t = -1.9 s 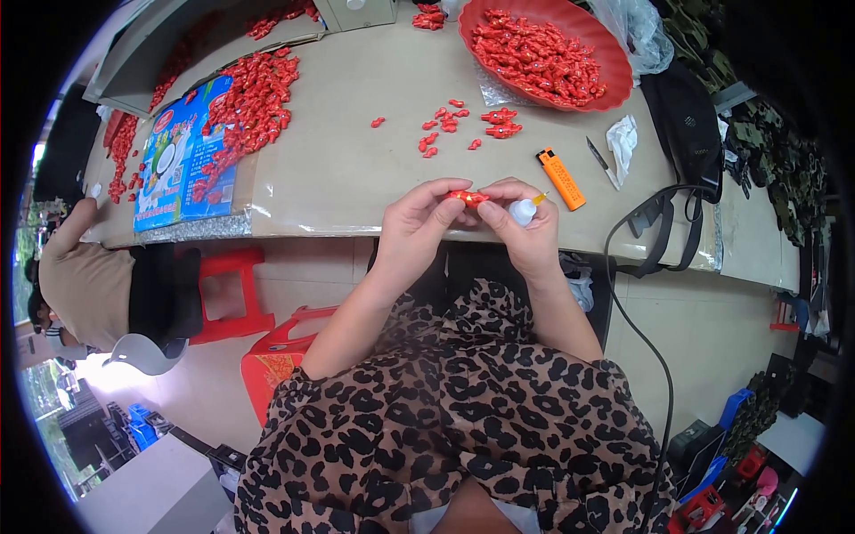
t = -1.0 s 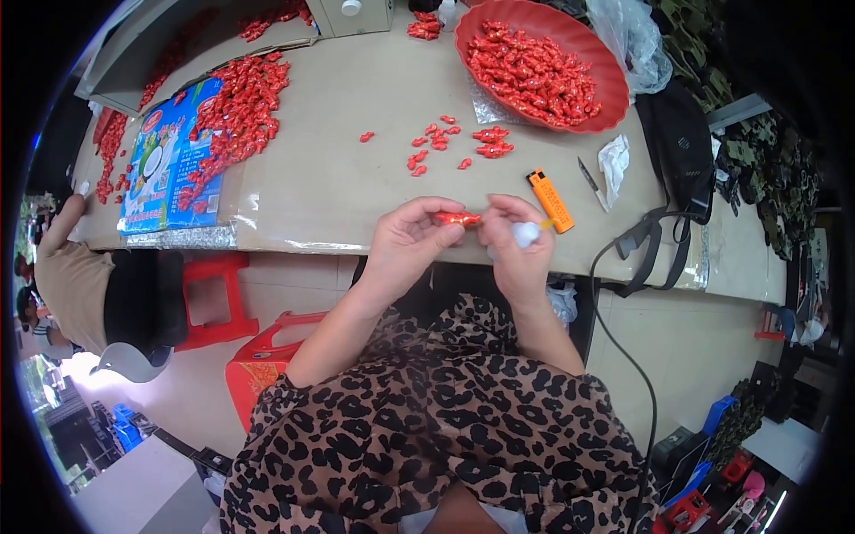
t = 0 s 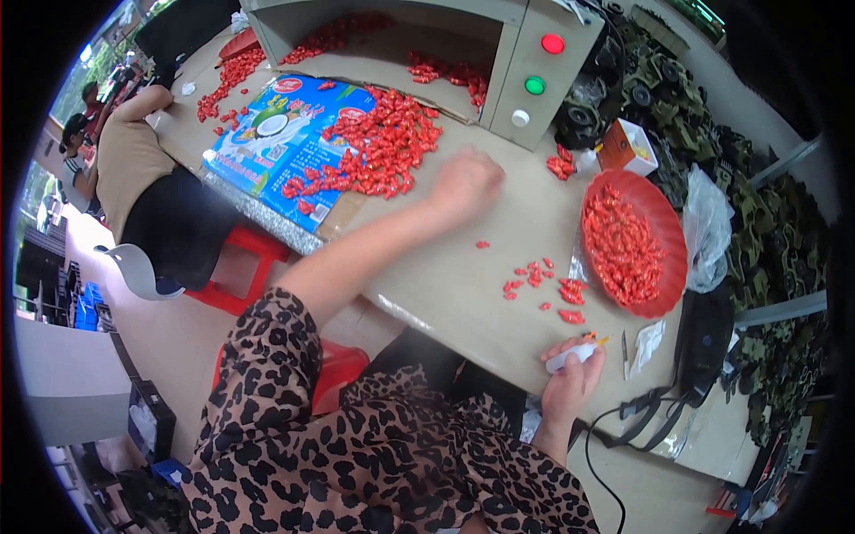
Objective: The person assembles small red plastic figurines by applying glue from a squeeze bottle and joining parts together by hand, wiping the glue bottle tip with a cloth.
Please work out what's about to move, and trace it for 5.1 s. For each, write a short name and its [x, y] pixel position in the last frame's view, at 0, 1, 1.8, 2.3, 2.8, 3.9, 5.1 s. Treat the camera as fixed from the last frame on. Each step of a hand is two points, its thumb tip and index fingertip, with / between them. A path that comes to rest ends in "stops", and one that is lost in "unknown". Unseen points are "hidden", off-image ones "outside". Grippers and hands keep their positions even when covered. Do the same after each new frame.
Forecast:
red plastic figurine: hidden [499, 279] [507, 304] [507, 308] [508, 308] [509, 301] [506, 318]
left hand: [496, 187]/[496, 182] [504, 296]/[504, 275] [516, 321]/[523, 289] [516, 323]/[523, 296] [515, 322]/[525, 296] [517, 319]/[516, 289] [502, 305]/[524, 312]
right hand: [574, 360]/[587, 342] [570, 347]/[583, 333] [565, 349]/[575, 339] [549, 352]/[566, 343] [550, 351]/[566, 342] [579, 350]/[584, 339] [560, 353]/[572, 344]

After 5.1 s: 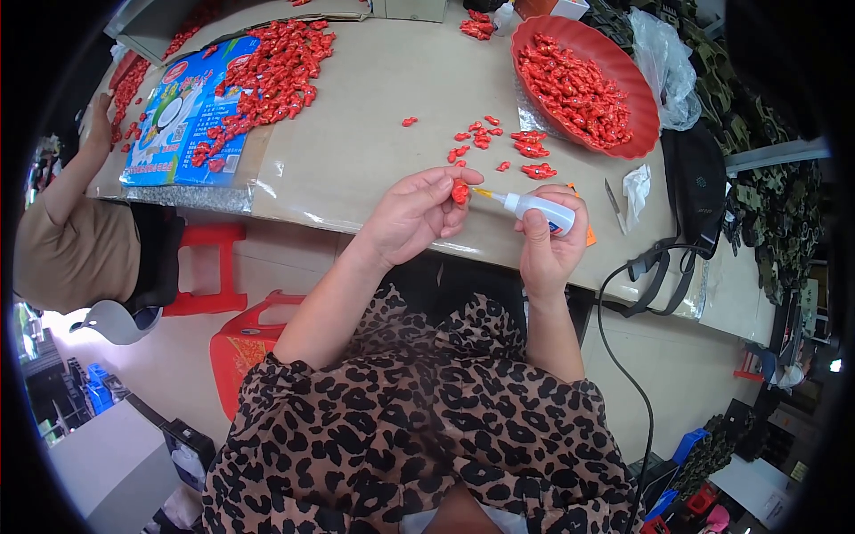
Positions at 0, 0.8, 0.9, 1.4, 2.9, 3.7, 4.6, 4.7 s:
white glue bottle with yellow nozzle: [541, 211] [540, 214] [538, 215] [540, 215] [544, 215] [548, 199] [503, 173] [484, 170]
red plastic figurine: [460, 192] [460, 191] [460, 191] [462, 190] [467, 183] [459, 178] [427, 177] [426, 179]
left hand: [449, 179]/[479, 181] [449, 177]/[476, 179] [450, 179]/[476, 178] [451, 180]/[475, 176] [460, 196]/[468, 171] [445, 180]/[463, 168] [409, 172]/[422, 165] [406, 174]/[419, 167]
right hand: [535, 212]/[546, 200] [528, 216]/[545, 205] [527, 216]/[544, 206] [527, 216]/[545, 206] [537, 215]/[550, 207] [559, 206]/[560, 179] [477, 177]/[490, 159] [463, 179]/[477, 161]

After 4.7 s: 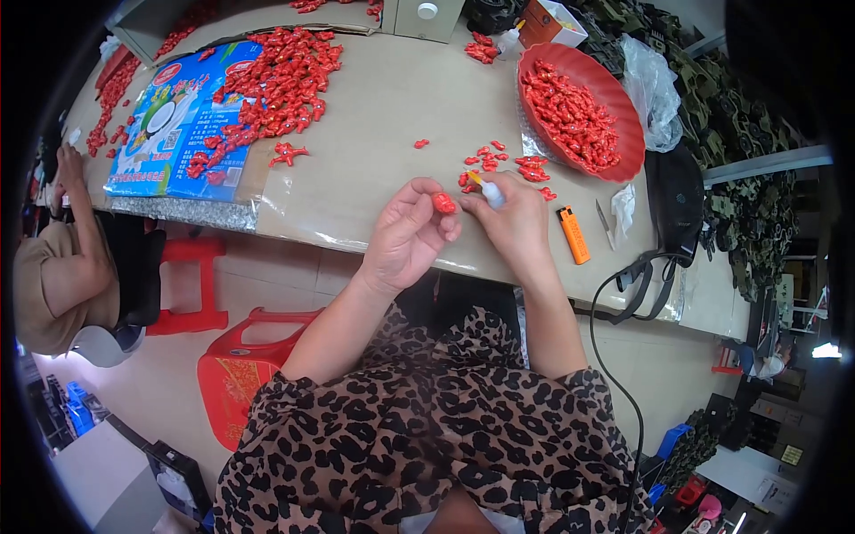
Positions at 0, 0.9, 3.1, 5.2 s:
white glue bottle with yellow nozzle: [492, 194] [556, 235] [550, 249] [548, 249]
red plastic figurine: [444, 203] [498, 213] [508, 234] [510, 233]
small red plastic part: [468, 190] [536, 212] [518, 238] [519, 238]
left hand: [425, 197]/[437, 190] [484, 207]/[495, 201] [501, 229]/[504, 223] [503, 226]/[507, 223]
right hand: [472, 202]/[484, 184] [547, 216]/[540, 210] [524, 236]/[524, 240] [525, 234]/[526, 239]

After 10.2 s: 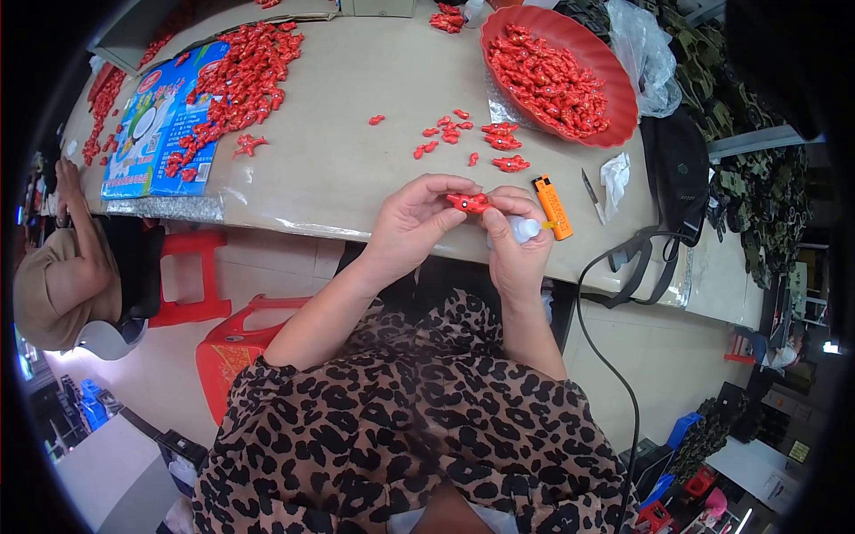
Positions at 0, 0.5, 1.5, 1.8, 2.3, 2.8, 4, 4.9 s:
white glue bottle with yellow nozzle: [522, 228] [522, 227] [552, 219] [538, 211] [537, 212] [536, 211] [520, 176] [502, 196]
red plastic figurine: [469, 203] [473, 207] [503, 177] [511, 169] stops
red plastic figurine with limbs: [248, 144] [248, 144] [248, 144] [248, 144] [250, 143] [266, 139] [425, 175] [423, 177]
left hand: [463, 213]/[471, 186] [462, 203]/[476, 190] [511, 200]/[525, 188] [484, 185]/[494, 172] [253, 154]/[246, 141] [278, 151]/[269, 127] [437, 188]/[431, 163] [436, 191]/[426, 166]
right hand: [489, 215]/[494, 205] [489, 214]/[490, 209] [574, 220]/[565, 201] [553, 209]/[549, 187] [550, 206]/[543, 182] [546, 206]/[541, 183] [542, 179]/[529, 162] [495, 198]/[509, 185]

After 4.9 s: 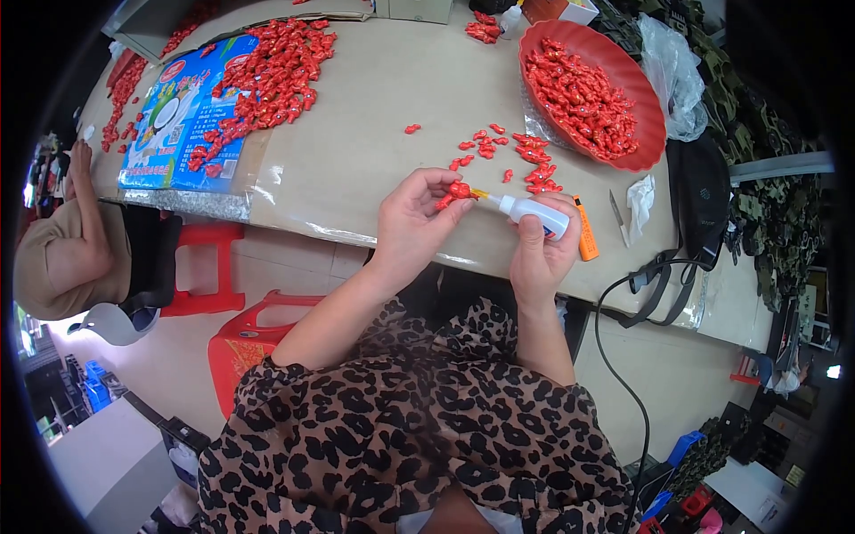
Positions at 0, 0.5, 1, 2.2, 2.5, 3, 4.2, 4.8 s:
red plastic figurine with limbs: [457, 191] [455, 189] [454, 186] [441, 206] [442, 207] [442, 208] [442, 207] [459, 198]
left hand: [468, 205]/[460, 179] [468, 203]/[458, 179] [464, 199]/[456, 170] [444, 190]/[471, 189] [444, 192]/[472, 190] [444, 193]/[470, 190] [445, 192]/[470, 190] [457, 199]/[462, 168]
right hand: [528, 218]/[542, 205] [531, 216]/[546, 201] [554, 209]/[554, 195] [539, 206]/[535, 192] [535, 209]/[535, 192] [527, 212]/[533, 195] unknown

